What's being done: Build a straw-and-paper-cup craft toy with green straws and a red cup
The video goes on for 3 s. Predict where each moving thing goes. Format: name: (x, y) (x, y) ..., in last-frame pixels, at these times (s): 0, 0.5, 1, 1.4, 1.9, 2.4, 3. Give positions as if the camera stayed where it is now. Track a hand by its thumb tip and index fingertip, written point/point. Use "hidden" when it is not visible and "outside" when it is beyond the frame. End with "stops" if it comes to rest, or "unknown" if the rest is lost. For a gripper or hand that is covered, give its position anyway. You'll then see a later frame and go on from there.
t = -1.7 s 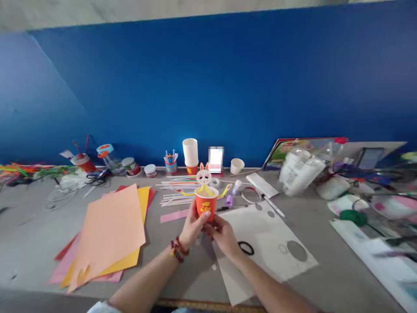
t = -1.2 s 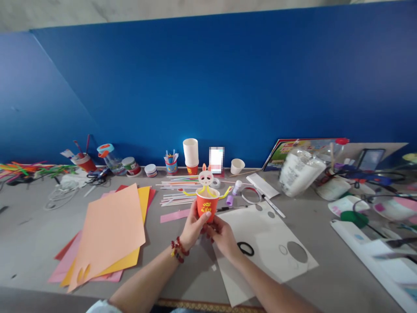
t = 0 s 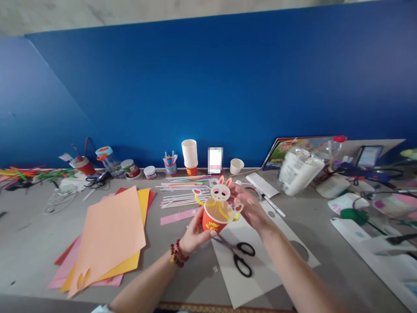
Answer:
red paper cup bunny toy: (215, 217) (214, 214) (203, 204) (200, 201) (203, 202) (206, 204) (206, 204)
left hand: (214, 233)/(211, 204) (214, 230)/(211, 203) (203, 214)/(199, 195) (202, 209)/(197, 192) (204, 209)/(199, 194) (206, 211)/(200, 195) (208, 213)/(202, 196)
right hand: (235, 198)/(221, 188) (224, 197)/(224, 193) (220, 202)/(215, 199) (198, 227)/(202, 233) (200, 224)/(202, 227) stops

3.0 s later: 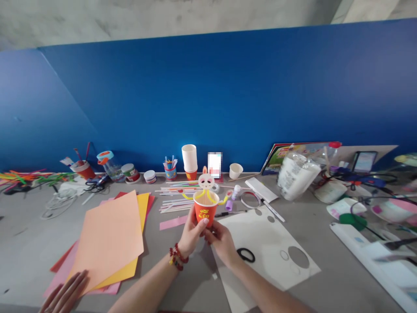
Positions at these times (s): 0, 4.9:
red paper cup bunny toy: (205, 209) (199, 200)
left hand: (207, 217)/(201, 200) (194, 205)/(194, 191)
right hand: (202, 229)/(203, 232) (191, 211)/(192, 196)

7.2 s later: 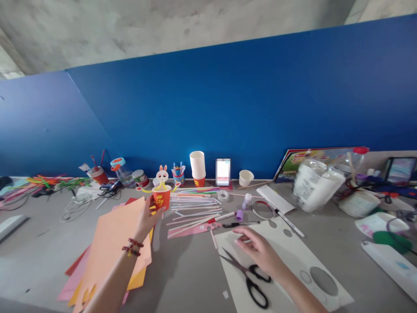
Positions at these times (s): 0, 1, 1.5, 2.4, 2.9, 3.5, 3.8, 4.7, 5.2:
red paper cup bunny toy: (162, 197) (172, 195) stops
stack of paper cups: (198, 168) (198, 168) (198, 168) (198, 164) (200, 164) (211, 156) (194, 140) (196, 167) (195, 166)
red paper cup: hidden hidden hidden hidden hidden (217, 180) (224, 199) (235, 226) (236, 228)
left hand: (165, 205)/(158, 194) (172, 200)/(164, 191) (168, 205)/(162, 193) (206, 167)/(186, 152) (206, 173)/(188, 157) (220, 169)/(204, 153) (207, 153)/(189, 139) (203, 175)/(189, 166) (203, 174)/(188, 165)
right hand: (237, 238)/(232, 233) (235, 238)/(231, 233) (230, 251)/(223, 229) (212, 201)/(212, 189) (200, 179)/(202, 174) (211, 184)/(217, 179) (220, 206)/(227, 197) (233, 241)/(233, 219) (235, 244)/(234, 221)

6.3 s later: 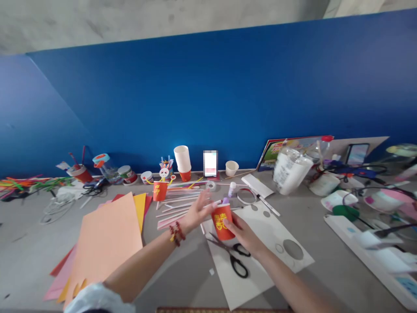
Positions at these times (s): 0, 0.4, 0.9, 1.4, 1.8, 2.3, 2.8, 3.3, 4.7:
red paper cup: (223, 222) (196, 220) (196, 216) (206, 229) (195, 218) (189, 218) (202, 217) (208, 224) (195, 229)
black-handled scissors: (232, 253) (232, 253) (231, 252) (261, 234) (293, 230) (301, 238) stops
white paper sheet with cut-out holes: (256, 250) (256, 250) (256, 250) (256, 250) (256, 250) (250, 247) (252, 247) (249, 250) (227, 262)
left hand: (213, 203)/(209, 188) (195, 217)/(189, 200) (196, 211)/(190, 200) (201, 222)/(200, 206) (191, 214)/(188, 201) (186, 215)/(182, 202) (200, 212)/(197, 202) (206, 219)/(202, 204) (198, 236)/(187, 206)
right hand: (222, 217)/(216, 213) (229, 242)/(226, 231) (235, 259)/(230, 250) (264, 237)/(263, 235) (295, 233)/(301, 235) (224, 256)/(222, 235) (206, 279)/(199, 253) (259, 223)/(257, 213) (226, 207)/(223, 209)

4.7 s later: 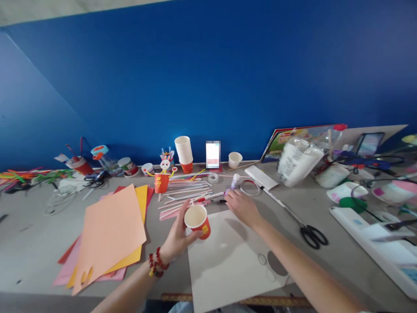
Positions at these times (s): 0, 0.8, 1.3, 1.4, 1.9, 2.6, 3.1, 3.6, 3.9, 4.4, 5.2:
red paper cup: (197, 222) (200, 218) (177, 218) (169, 220) (173, 218) stops
black pen: (222, 202) (237, 206) (224, 200) (223, 198) hidden hidden hidden (217, 197) stops
left hand: (201, 229)/(189, 199) (205, 228)/(198, 204) (184, 225)/(175, 207) (176, 227)/(167, 209) (178, 225)/(167, 205) (164, 225)/(161, 209) (162, 228)/(163, 216) stops
right hand: (228, 200)/(226, 201) (240, 210)/(240, 210) (232, 203)/(228, 201) (230, 202)/(226, 201) (203, 187)/(201, 188) (204, 182)/(203, 185) (198, 185)/(198, 181) (200, 182)/(200, 178) (196, 184)/(197, 181) (197, 183)/(197, 179) (202, 179)/(202, 178)

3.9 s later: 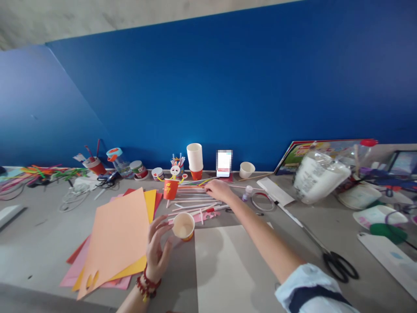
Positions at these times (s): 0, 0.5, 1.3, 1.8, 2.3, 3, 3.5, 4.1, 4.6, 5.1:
pale blue straw: hidden hidden hidden hidden (209, 191) (220, 202) (201, 243) (218, 253) (218, 251) (218, 256)
pink straw: hidden hidden hidden hidden hidden hidden hidden (197, 183) (203, 182) (229, 211)
left hand: (169, 236)/(173, 226) (168, 236)/(172, 226) (168, 236)/(173, 226) (169, 236)/(174, 228) (169, 236)/(175, 229) (160, 234)/(164, 226) (200, 225)/(207, 229) (217, 223)/(222, 231) (217, 223)/(223, 230) (220, 224)/(223, 221)
right hand: (206, 193)/(207, 190) (207, 192)/(206, 187) (212, 188)/(212, 187) (215, 194)/(213, 197) (213, 197)/(213, 192) (247, 214)/(243, 215) (226, 282)/(222, 282) (208, 187)/(208, 182) (211, 182)/(210, 182) (229, 214)/(230, 215)

